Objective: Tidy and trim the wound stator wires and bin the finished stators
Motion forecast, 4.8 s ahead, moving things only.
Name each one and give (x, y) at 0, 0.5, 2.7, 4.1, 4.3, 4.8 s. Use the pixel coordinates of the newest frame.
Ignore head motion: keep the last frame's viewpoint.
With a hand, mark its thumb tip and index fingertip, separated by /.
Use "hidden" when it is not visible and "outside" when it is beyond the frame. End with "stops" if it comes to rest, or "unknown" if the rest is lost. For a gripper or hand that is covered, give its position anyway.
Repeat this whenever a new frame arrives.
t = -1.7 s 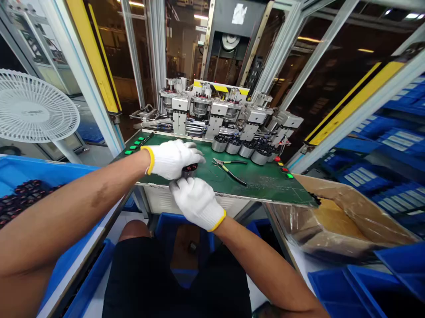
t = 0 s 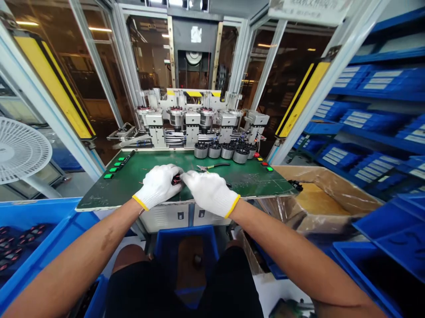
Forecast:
left hand: (181, 182)/(181, 176) (176, 196)/(184, 192) unknown
right hand: (193, 184)/(185, 176) (197, 187)/(197, 187) (188, 197)/(187, 197) (181, 204)/(182, 202) (180, 204)/(184, 197) (192, 194)/(192, 194)

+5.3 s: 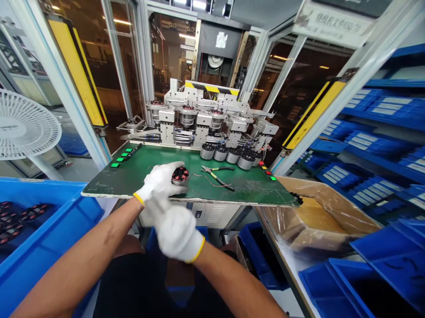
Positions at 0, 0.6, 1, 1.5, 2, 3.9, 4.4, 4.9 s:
copper-wound stator: (180, 178) (181, 177) (181, 178) (180, 177) (177, 177) (173, 179) stops
left hand: (185, 186)/(184, 165) (184, 186)/(184, 166) (184, 187)/(185, 167) (182, 188)/(184, 167) (180, 189)/(184, 167) (176, 184)/(181, 170) unknown
right hand: (153, 230)/(147, 205) (191, 178)/(194, 171) (191, 177)/(188, 172) (188, 170)/(191, 180) (187, 191)/(184, 190) (185, 187)/(183, 185) (200, 161)/(206, 172) (189, 162)/(183, 159)

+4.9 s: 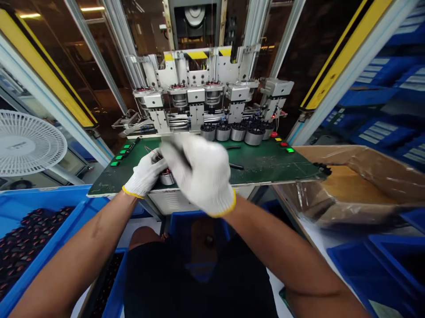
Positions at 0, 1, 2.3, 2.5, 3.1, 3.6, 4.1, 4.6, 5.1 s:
copper-wound stator: (165, 172) (171, 172) (174, 169) stops
left hand: (170, 156)/(174, 151) (177, 175)/(180, 162) (181, 172)/(182, 157) (156, 151)/(153, 137) (174, 190)/(180, 187) (167, 174)/(172, 171) (189, 157)/(193, 159) (172, 178)/(177, 171) (175, 172)/(176, 169)
right hand: (163, 148)/(161, 146) (187, 163)/(185, 163) (188, 171)/(186, 166) (188, 169)/(185, 166) (190, 170)/(186, 164) (193, 173)/(191, 173) (182, 191)/(181, 188) (180, 193)/(180, 189) (192, 183)/(192, 183)

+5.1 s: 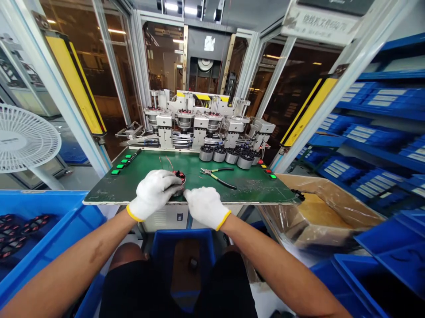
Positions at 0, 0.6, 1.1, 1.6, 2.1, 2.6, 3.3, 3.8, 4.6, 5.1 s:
left hand: (181, 185)/(180, 183) (181, 188)/(178, 181) (177, 195)/(177, 166) (180, 189)/(178, 170) (180, 190)/(179, 171) (179, 192)/(180, 172) (179, 192)/(180, 172) (180, 192)/(179, 172) (177, 195)/(183, 175) (173, 198)/(183, 176)
right hand: (193, 198)/(192, 198) (194, 189)/(191, 185) (166, 241)/(159, 221) (181, 184)/(184, 172) (182, 184)/(185, 194) (178, 187)/(185, 185) (185, 199)/(174, 188) (189, 178)/(188, 183) (179, 189)/(176, 200) (176, 214)/(173, 227)

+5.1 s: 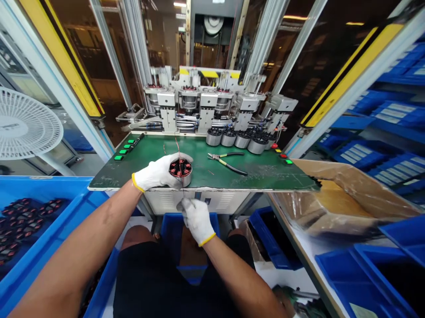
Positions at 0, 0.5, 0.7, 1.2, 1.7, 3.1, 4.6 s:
left hand: (178, 185)/(189, 162) (191, 183)/(187, 158) (187, 182)/(185, 160) (188, 182)/(188, 158) (185, 179)/(186, 161) (184, 173)/(189, 161) (178, 194)/(187, 195)
right hand: (182, 202)/(180, 215) (204, 169)/(196, 160) (195, 164)/(194, 164) (197, 167)/(198, 168) (174, 199)/(163, 191) (197, 153)/(190, 155) (197, 175)/(197, 173)

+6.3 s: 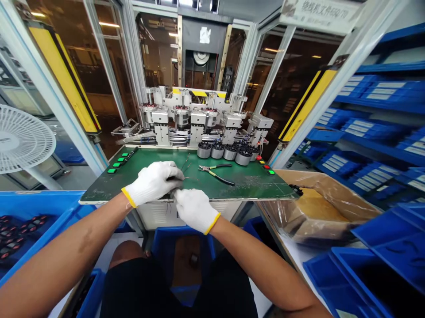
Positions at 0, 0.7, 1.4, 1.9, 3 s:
left hand: (179, 182)/(181, 181) (177, 190)/(179, 165) (175, 190)/(175, 170) (174, 191)/(176, 171) (164, 195)/(177, 174)
right hand: (178, 200)/(180, 198) (156, 244)/(147, 221) (177, 185)/(178, 194) (175, 186)/(181, 186) (171, 198)/(168, 206)

